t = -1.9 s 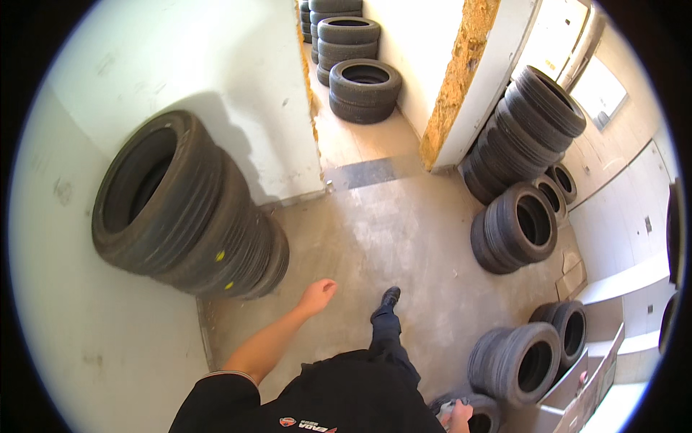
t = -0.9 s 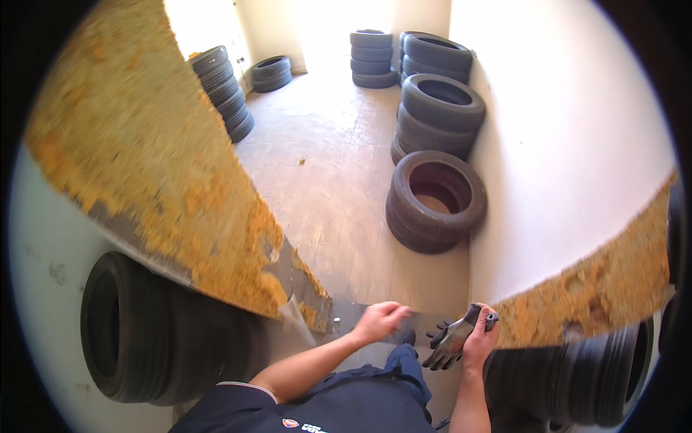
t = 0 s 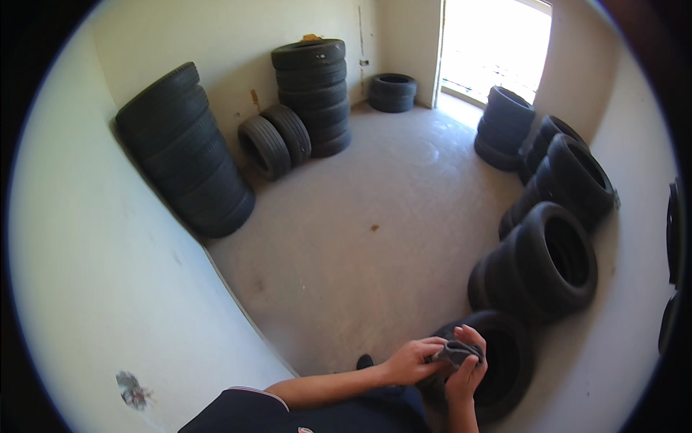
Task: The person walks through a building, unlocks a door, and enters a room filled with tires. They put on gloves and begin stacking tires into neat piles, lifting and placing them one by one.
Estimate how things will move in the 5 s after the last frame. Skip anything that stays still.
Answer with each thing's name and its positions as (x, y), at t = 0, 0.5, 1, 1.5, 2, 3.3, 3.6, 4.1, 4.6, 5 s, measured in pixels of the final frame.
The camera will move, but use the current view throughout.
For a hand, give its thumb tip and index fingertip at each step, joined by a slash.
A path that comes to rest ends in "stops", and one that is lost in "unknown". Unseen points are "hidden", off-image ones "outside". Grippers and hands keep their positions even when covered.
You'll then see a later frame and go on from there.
grey work gloves: (454, 355) (420, 232) (432, 169) (446, 130) (459, 124) (483, 99) (483, 100) (485, 106) (488, 108) (492, 103)
left hand: (443, 365)/(451, 354) (419, 242)/(420, 230) (421, 169)/(420, 171) (440, 130)/(443, 135) (455, 122)/(458, 124) (482, 100)/(483, 101) (483, 99)/(484, 101) (491, 103)/(489, 103) (482, 110)/(480, 111) (486, 103)/(484, 105)
right hand: (475, 354)/(465, 329) (427, 239)/(435, 227) (434, 174)/(439, 163) (442, 129)/(450, 130) (462, 123)/(461, 125) (484, 98)/(485, 100) (484, 100)/(486, 101) (491, 111)/(490, 111) (489, 110)/(489, 107) (498, 102)/(495, 102)

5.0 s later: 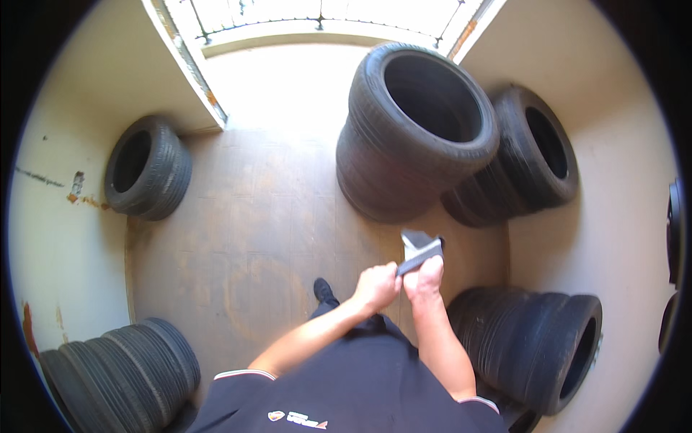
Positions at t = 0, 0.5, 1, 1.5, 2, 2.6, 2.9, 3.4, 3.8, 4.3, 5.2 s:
grey work gloves: (417, 252) (414, 240) (376, 272) hidden hidden hidden (387, 263) (369, 258) (362, 253) (340, 249) hidden
left hand: (398, 275)/(390, 276) (406, 272)/(400, 266) (412, 281)/(404, 283) (416, 273)/(406, 272) (421, 286)/(411, 287) (398, 256)/(384, 269) (386, 249)/(386, 254) (358, 248)/(364, 249) (345, 253)/(344, 263) (321, 234)/(337, 234) (292, 188)/(299, 193)
right hand: (437, 240)/(422, 229) (414, 255)/(404, 246) (425, 251)/(421, 237) (429, 242)/(421, 227) (440, 236)/(437, 224) (427, 243)/(431, 241) (392, 257)/(382, 261) (382, 265)/(383, 267) (379, 264)/(381, 266) (355, 275)/(357, 278) (314, 271)/(323, 276)

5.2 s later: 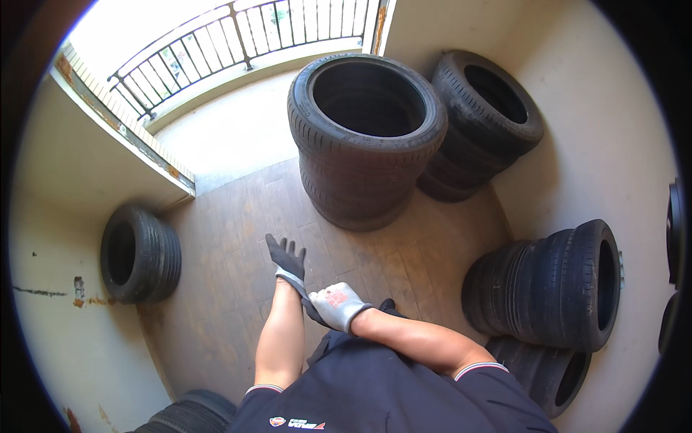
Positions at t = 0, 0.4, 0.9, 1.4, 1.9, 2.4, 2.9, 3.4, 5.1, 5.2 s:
black car tire: (367, 108) (367, 108) (368, 109) (367, 111) (368, 108) (367, 114) (370, 122) (379, 157) (379, 260) (379, 260)
left hand: (267, 236)/(277, 236) (265, 256)/(272, 256) (255, 345)/(267, 350) (258, 314)/(264, 322) (261, 250)/(261, 259) (246, 206)/(247, 214) (274, 117)/(271, 120) (335, 112)/(326, 98) (343, 244)/(345, 230) (344, 243)/(345, 229)
right hand: (310, 305)/(321, 306) (315, 284)/(323, 281) (345, 131)/(344, 128) (336, 144)/(336, 147) (349, 148)/(349, 142) (323, 136)/(324, 141) (337, 150)/(350, 170) (355, 207)/(359, 214) (358, 280)/(372, 292) (359, 279)/(373, 291)

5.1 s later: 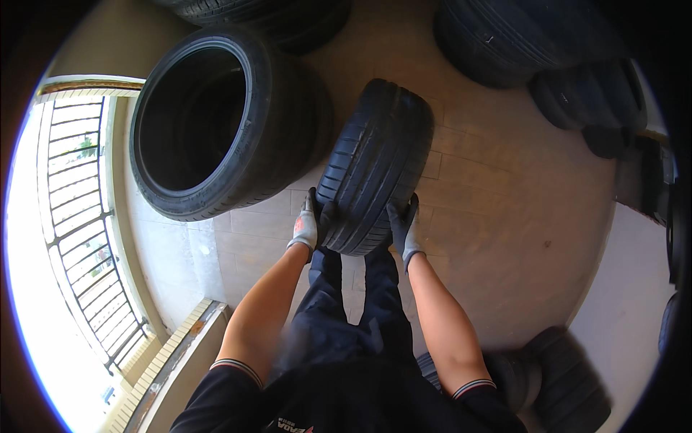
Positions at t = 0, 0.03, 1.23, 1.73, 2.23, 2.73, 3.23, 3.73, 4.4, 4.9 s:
black car tire: (375, 166) (375, 165) (384, 137) (376, 122) (385, 107) (385, 107) (405, 137) (414, 145) stops
black car tire: (211, 124) (211, 124) (211, 124) (202, 128) (209, 129) (213, 135) (219, 148) (248, 173) (296, 191) (313, 217)
left hand: (330, 207)/(313, 190) (330, 205)/(312, 190) (333, 193)/(330, 170) (224, 153)/(217, 143) (230, 167)/(233, 157) (229, 163)/(229, 156) (233, 140)/(232, 150) (289, 228)/(290, 226) (352, 241)/(353, 242) (341, 231)/(326, 225)
right hand: (387, 208)/(411, 194) (386, 207)/(410, 193) (386, 147)/(415, 132) (391, 118)/(412, 102) (417, 81)/(420, 65) (413, 79)/(409, 60) (444, 128)/(448, 108) (440, 143)/(447, 117) (444, 142)/(445, 117) (439, 135)/(440, 112)

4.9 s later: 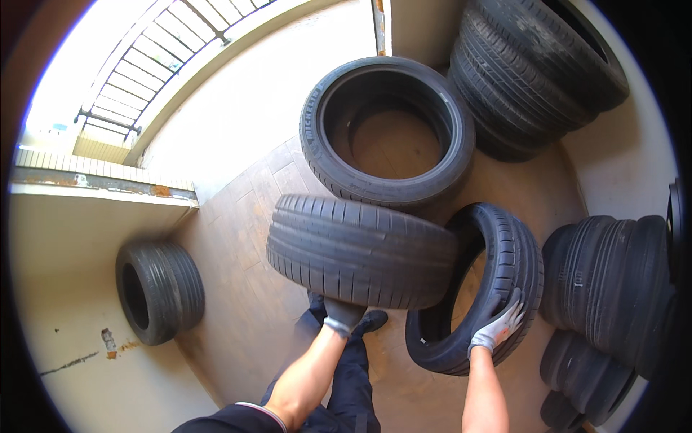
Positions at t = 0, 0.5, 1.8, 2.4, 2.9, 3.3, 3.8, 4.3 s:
black car tire: (481, 288) (474, 293) (470, 293) (486, 300) (480, 299) (475, 299) stops
black car tire: (362, 251) (344, 271) (335, 282) (348, 289) (330, 290) (313, 288) stops
left hand: (367, 286)/(362, 268) (331, 300)/(334, 282) (279, 297)/(297, 287) (279, 277)/(271, 276) (249, 277)/(263, 280) (236, 310)/(252, 308) (233, 310)/(251, 308) (231, 308)/(246, 304)
right hand: (502, 306)/(521, 293) (506, 299)/(526, 291) (504, 301)/(521, 293) (503, 316)/(517, 301) (502, 316)/(520, 307) (501, 310)/(520, 305) stops

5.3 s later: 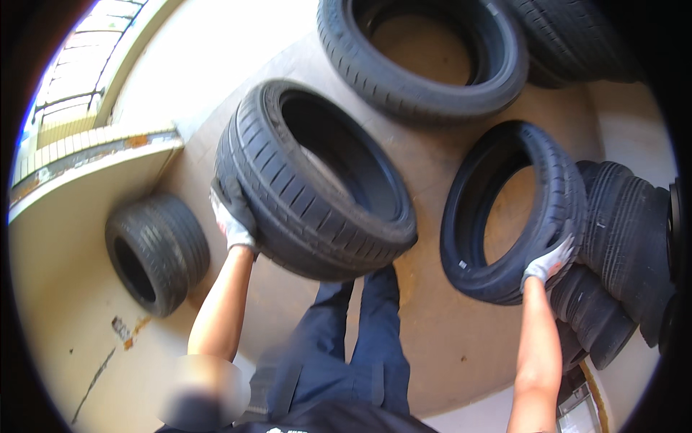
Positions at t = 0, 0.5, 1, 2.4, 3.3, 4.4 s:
black car tire: (514, 212) (522, 212) (531, 207) (490, 83) (448, 62) (477, 69)
black car tire: (316, 180) (322, 166) (327, 166) (289, 119) (251, 49) outside
left hand: (232, 178)/(216, 180) (257, 164)/(230, 157) (292, 193)/(252, 180) (334, 253)/(292, 221) (220, 61)/(197, 85) outside
right hand: (558, 241)/(573, 230) (552, 237)/(574, 227) (557, 237)/(578, 226) (516, 131)/(537, 98) (537, 108)/(580, 124) (550, 99)/(567, 160)

